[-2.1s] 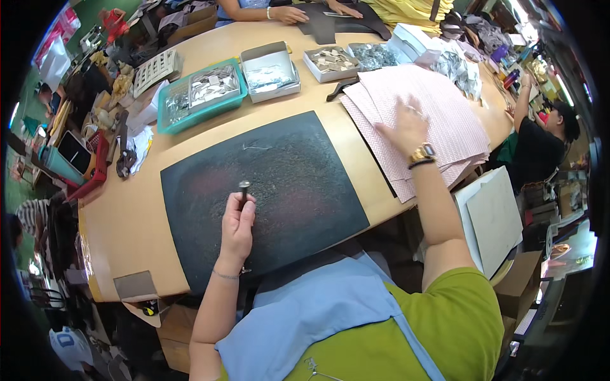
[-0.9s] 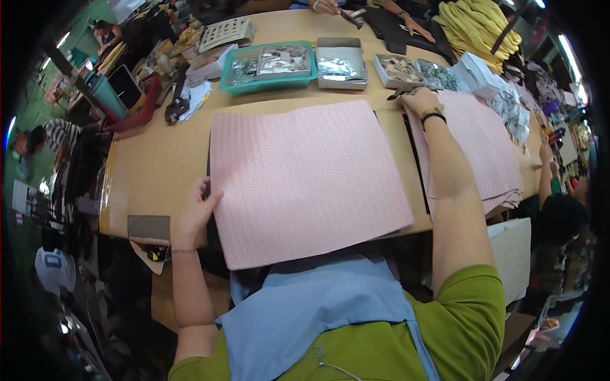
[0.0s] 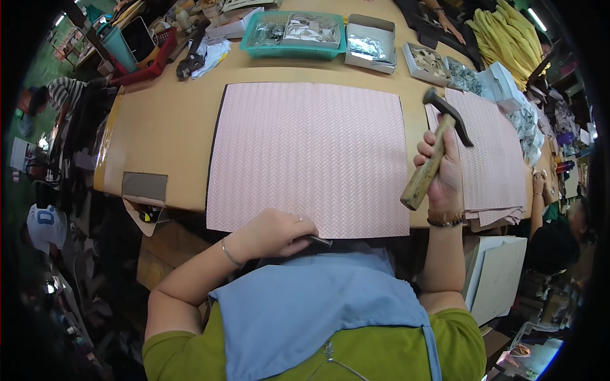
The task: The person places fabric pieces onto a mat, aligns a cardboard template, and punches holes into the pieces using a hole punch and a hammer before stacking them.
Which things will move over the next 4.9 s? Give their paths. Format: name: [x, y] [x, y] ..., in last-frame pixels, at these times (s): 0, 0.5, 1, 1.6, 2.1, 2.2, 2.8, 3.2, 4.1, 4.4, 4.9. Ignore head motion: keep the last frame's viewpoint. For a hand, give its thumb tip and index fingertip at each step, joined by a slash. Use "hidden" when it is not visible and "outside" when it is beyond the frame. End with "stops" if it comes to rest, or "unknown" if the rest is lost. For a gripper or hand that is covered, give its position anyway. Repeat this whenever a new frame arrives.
metal hole punch: [318, 241] [287, 57] [304, 74] [310, 79] [317, 78] [317, 78] [315, 78] [316, 78] [320, 77] [315, 78] [292, 73]
wooden-handled hammer: [434, 148] [393, 138] [396, 140] [396, 140] [395, 141] [395, 142] [395, 141] [395, 141] [436, 4] [371, 83] [430, 163]
left hand: [307, 241]/[311, 236] [288, 55]/[289, 47] [304, 76]/[304, 69] [312, 83]/[312, 76] [318, 84]/[317, 77] [319, 83]/[318, 76] [316, 82]/[316, 75] [318, 82]/[317, 73] [319, 85]/[316, 76] [315, 83]/[312, 76] [293, 68]/[292, 67]
right hand: [447, 130]/[433, 118] [387, 125]/[386, 120] [390, 127]/[389, 122] [391, 126]/[389, 123] [386, 128]/[387, 123] [387, 128]/[388, 122] [386, 127]/[387, 122] [387, 127]/[387, 121] [389, 4]/outside [365, 92]/[373, 85] [429, 173]/[439, 160]

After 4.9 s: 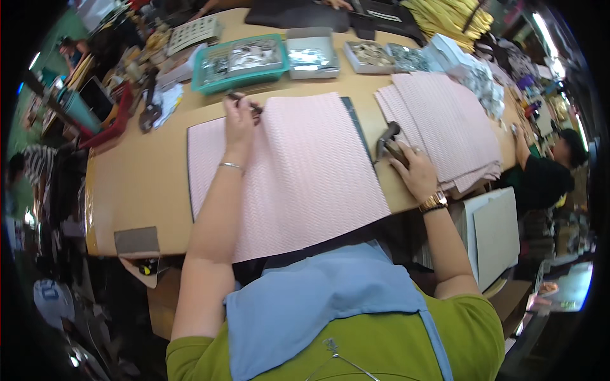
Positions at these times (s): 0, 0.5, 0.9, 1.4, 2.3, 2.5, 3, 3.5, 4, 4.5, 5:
metal hole punch: [244, 103] [220, 110] [223, 110] [234, 107] [406, 151] [429, 156] [453, 142] [450, 132] [453, 136] [108, 217] [92, 258]
wooden-handled hammer: [395, 150] [403, 162] stops
stack of pink fabric sheets: [441, 129] [441, 129] [441, 129] [440, 128] [457, 132] [464, 130] [469, 127] [466, 120] [459, 129] [271, 138] [125, 193]
pink woven fabric sheet: [286, 174] [291, 171] [294, 171] [296, 172] [382, 169] stops
left hand: [244, 98]/[243, 98] [218, 102]/[222, 102] [220, 103]/[225, 102] [241, 104]/[244, 104] [411, 157]/[406, 151] [429, 177]/[439, 146] [448, 162]/[469, 112] [445, 130]/[453, 124] [441, 116]/[467, 114] [128, 203]/[118, 155] [87, 241]/[91, 234]
right hand: [396, 159]/[401, 144] [470, 163]/[474, 162] [473, 160]/[470, 165] [473, 162]/[466, 159] [464, 165]/[443, 158] [468, 159]/[454, 153] [461, 159]/[453, 146] [462, 159]/[451, 146] [468, 141]/[454, 122] [412, 113]/[368, 105] [179, 112]/[160, 142]

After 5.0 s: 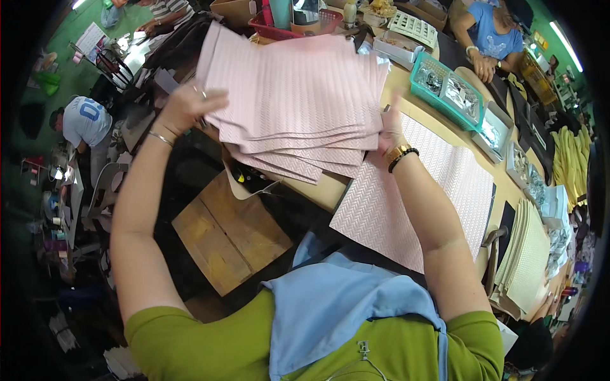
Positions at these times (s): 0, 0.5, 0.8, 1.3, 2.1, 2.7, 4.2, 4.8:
metal hole punch: [201, 121] [178, 111] [211, 112] [310, 139] [391, 192] [454, 240] [448, 147] [448, 147]
wooden-handled hammer: [493, 259] [493, 259] [493, 259] [493, 259] [493, 259] [493, 259] [494, 249] [513, 207]
stack of pink fabric sheets: [295, 100] [284, 109] [310, 109] stops
pink woven fabric sheet: [415, 195] [415, 195] [415, 195] [411, 200] [527, 261] stops
pink woven fabric sheet: hidden hidden hidden [288, 93] [357, 108] [421, 209] stops
left hand: [211, 103]/[222, 101] [173, 120]/[180, 104] [211, 114]/[220, 101] [325, 150]/[320, 125] [390, 141]/[387, 147] [460, 247]/[462, 244] [451, 151]/[452, 138] [449, 152]/[449, 141]
right hand: [400, 89]/[358, 92] [326, 130]/[333, 129] [439, 203]/[456, 180] [459, 228]/[490, 219] [546, 269]/[551, 267] [466, 259]/[479, 241] [489, 262]/[497, 260] [504, 227]/[504, 223]

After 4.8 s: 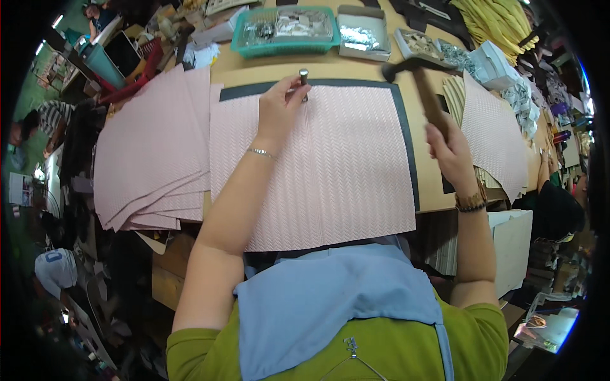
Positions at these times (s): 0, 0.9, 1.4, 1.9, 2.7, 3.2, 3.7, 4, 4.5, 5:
metal hole punch: [304, 84] [237, 75] [165, 130] [162, 124] [301, 66] [272, 89] [274, 67] [296, 66] [308, 72] [311, 74]
wooden-handled hammer: [427, 95] [438, 122] [440, 130] stops
pink woven fabric sheet: [315, 167] [315, 167] [360, 149] [481, 134] stops
pink woven fabric sheet: hidden hidden [145, 140] [169, 124] [320, 157] stops
left hand: [307, 88]/[302, 78] [244, 70]/[248, 73] [184, 128]/[163, 125] [171, 123]/[175, 118] [306, 60]/[311, 53] [279, 93]/[269, 86] [280, 72]/[278, 71] [298, 64]/[295, 55] [311, 73]/[308, 62] [314, 76]/[311, 64]
right hand: [427, 126]/[427, 120] [437, 140]/[447, 127] [436, 133]/[439, 119] [486, 142]/[500, 138] [394, 167]/[408, 140] [399, 163]/[407, 140] [414, 156]/[423, 140] [420, 155]/[424, 149] stops

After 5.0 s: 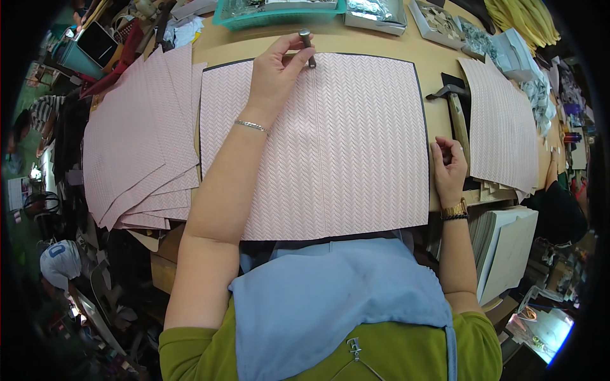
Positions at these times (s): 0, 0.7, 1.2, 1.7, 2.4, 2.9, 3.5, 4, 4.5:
metal hole punch: [308, 49] [313, 49] [313, 49] [310, 46] [157, 93] [142, 126] [143, 127] [138, 132] [121, 141]
wooden-handled hammer: [457, 117] [456, 115] [418, 48] [391, 47] [472, 137] [472, 137] [472, 137] [472, 137] [465, 130]
pink woven fabric sheet: [317, 146] [317, 146] [317, 146] [317, 146] [317, 141] [314, 140] [314, 140] [311, 141] [453, 131]
pink woven fabric sheet: hidden hidden hidden hidden hidden hidden hidden [131, 134] [123, 117]
left hand: [312, 51]/[309, 37] [316, 54]/[314, 39] [317, 55]/[314, 44] [315, 52]/[312, 46] [178, 90]/[159, 83] [154, 122]/[141, 118] [150, 124]/[141, 120] [150, 130]/[139, 132] [128, 135]/[132, 131]
right hand: [434, 145]/[437, 139] [455, 131]/[467, 121] [428, 86]/[429, 70] [401, 84]/[406, 73] [410, 156]/[427, 133] [454, 136]/[457, 130] [442, 135]/[441, 129] [407, 151]/[424, 128] [537, 129]/[540, 121]

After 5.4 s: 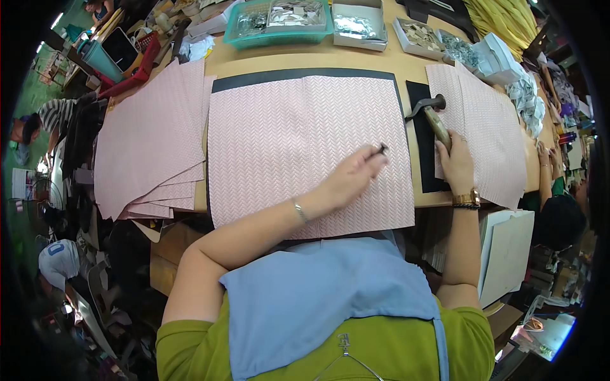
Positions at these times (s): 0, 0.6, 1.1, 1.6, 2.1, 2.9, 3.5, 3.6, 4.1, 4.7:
metal hole punch: [377, 152] [287, 71] [297, 74] [301, 74] [304, 75] [264, 71] [165, 127] [165, 126] [188, 121] [372, 135]
wooden-handled hammer: [436, 122] [390, 134] [390, 134] [389, 134] [418, 37] [433, 121] [435, 123] [435, 123] [436, 124] [440, 116]
pink woven fabric sheet: [310, 155] [310, 155] [310, 155] [310, 155] [310, 155] [311, 155] [390, 134] [442, 130] [492, 137] [492, 137]
pink woven fabric sheet: hidden hidden hidden hidden hidden hidden [141, 134] [141, 133] [201, 138] [300, 159]
left hand: [384, 161]/[384, 164] [287, 70]/[285, 58] [299, 76]/[297, 63] [302, 78]/[303, 66] [305, 80]/[304, 69] [262, 63]/[268, 63] [182, 123]/[163, 121] [176, 121]/[162, 121] [197, 122]/[203, 116] [376, 148]/[383, 151]
right hand: [439, 141]/[448, 130] [388, 160]/[393, 148] [389, 160]/[393, 148] [388, 159]/[392, 150] [394, 65]/[394, 47] [403, 146]/[418, 125] [487, 117]/[484, 108] [529, 127]/[531, 120] [447, 125]/[454, 115] [432, 130]/[432, 122]

